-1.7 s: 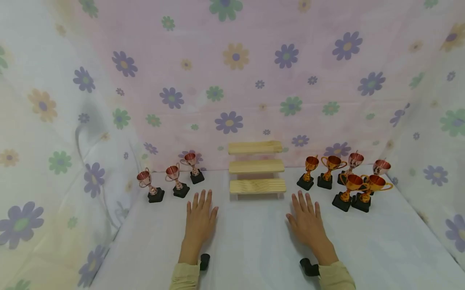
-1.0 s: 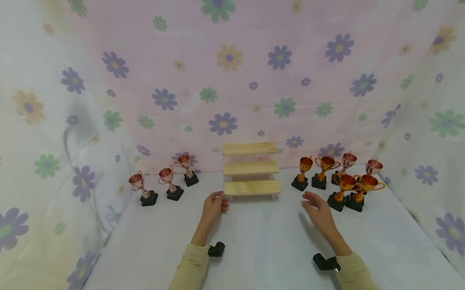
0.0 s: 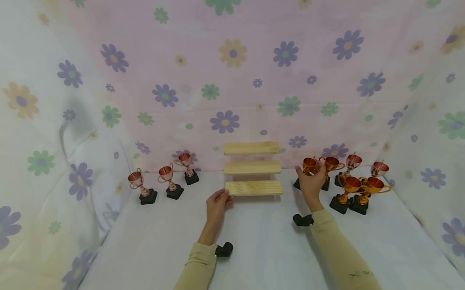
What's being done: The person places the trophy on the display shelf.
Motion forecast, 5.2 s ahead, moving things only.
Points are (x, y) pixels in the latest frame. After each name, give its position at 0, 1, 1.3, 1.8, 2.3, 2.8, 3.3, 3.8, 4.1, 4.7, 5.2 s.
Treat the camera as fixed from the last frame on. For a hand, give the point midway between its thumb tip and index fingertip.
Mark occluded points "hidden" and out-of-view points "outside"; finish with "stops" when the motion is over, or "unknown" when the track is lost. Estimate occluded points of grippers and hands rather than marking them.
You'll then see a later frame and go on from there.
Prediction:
gold trophy with black base: (306, 173) (298, 175) (293, 174) (274, 163) (255, 148) (240, 136) (235, 133) stops
right hand: (301, 163) (293, 164) (288, 163) (269, 154) (252, 139) (237, 126) (228, 123) (226, 122) (227, 122) (225, 125) (247, 127)

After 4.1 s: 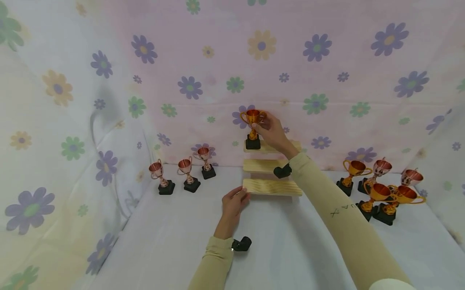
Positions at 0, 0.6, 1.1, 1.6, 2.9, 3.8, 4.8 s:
gold trophy with black base: (371, 202) (371, 202) (371, 202) (371, 202) (371, 201) (369, 203) (324, 201)
right hand: (249, 119) (247, 121) (270, 124) (346, 142) (368, 197) (367, 191) (319, 193)

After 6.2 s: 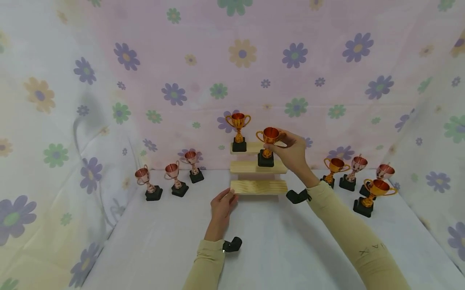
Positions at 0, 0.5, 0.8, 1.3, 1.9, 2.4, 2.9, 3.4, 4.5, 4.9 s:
gold trophy with black base: (268, 147) (259, 137) (259, 135) stops
gold trophy with black base: (371, 198) (371, 198) (371, 198) (371, 198) (371, 198) (371, 198) (371, 198) (371, 200) (354, 204) (321, 205)
right hand: (263, 138) (254, 128) (252, 127) (251, 123) (253, 125) (287, 149) (363, 168) (382, 186) (354, 192) (320, 196)

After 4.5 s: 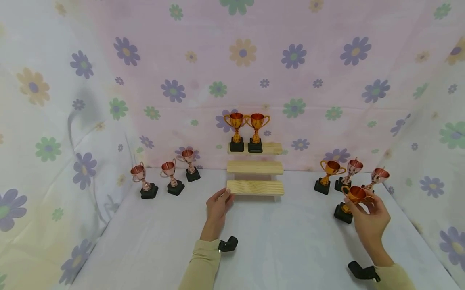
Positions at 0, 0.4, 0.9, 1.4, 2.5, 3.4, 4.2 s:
gold trophy with black base: (349, 205) (317, 205) (280, 180) (271, 151) (276, 134) stops
right hand: (349, 194) (316, 196) (277, 171) (268, 143) (272, 125) (271, 126) (290, 174)

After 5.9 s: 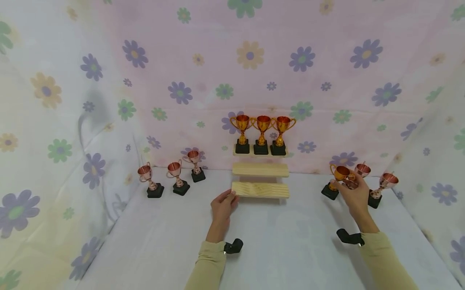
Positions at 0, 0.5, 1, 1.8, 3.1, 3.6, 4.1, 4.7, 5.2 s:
gold trophy with black base: (336, 182) (333, 184) (320, 189) (276, 197) (241, 156) stops
right hand: (337, 174) (330, 175) (317, 181) (274, 187) (236, 146) (235, 145) (235, 147) (252, 168) (304, 197)

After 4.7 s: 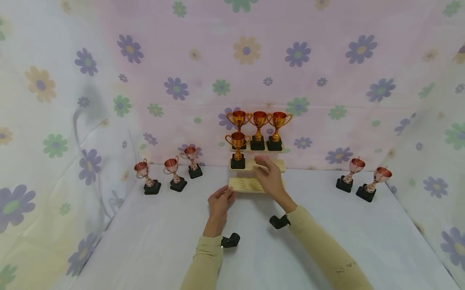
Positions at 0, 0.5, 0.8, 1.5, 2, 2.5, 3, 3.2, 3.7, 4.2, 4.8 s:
copper trophy with black base: (374, 184) (374, 184) (374, 184) (374, 181) (375, 182) (373, 182) (370, 180) (369, 182) (369, 185) (368, 186) (357, 199)
right hand: (249, 164) (300, 192) (347, 201) (371, 178) (374, 174) (371, 172) (370, 170) (374, 172) (376, 177) (368, 175) (356, 190)

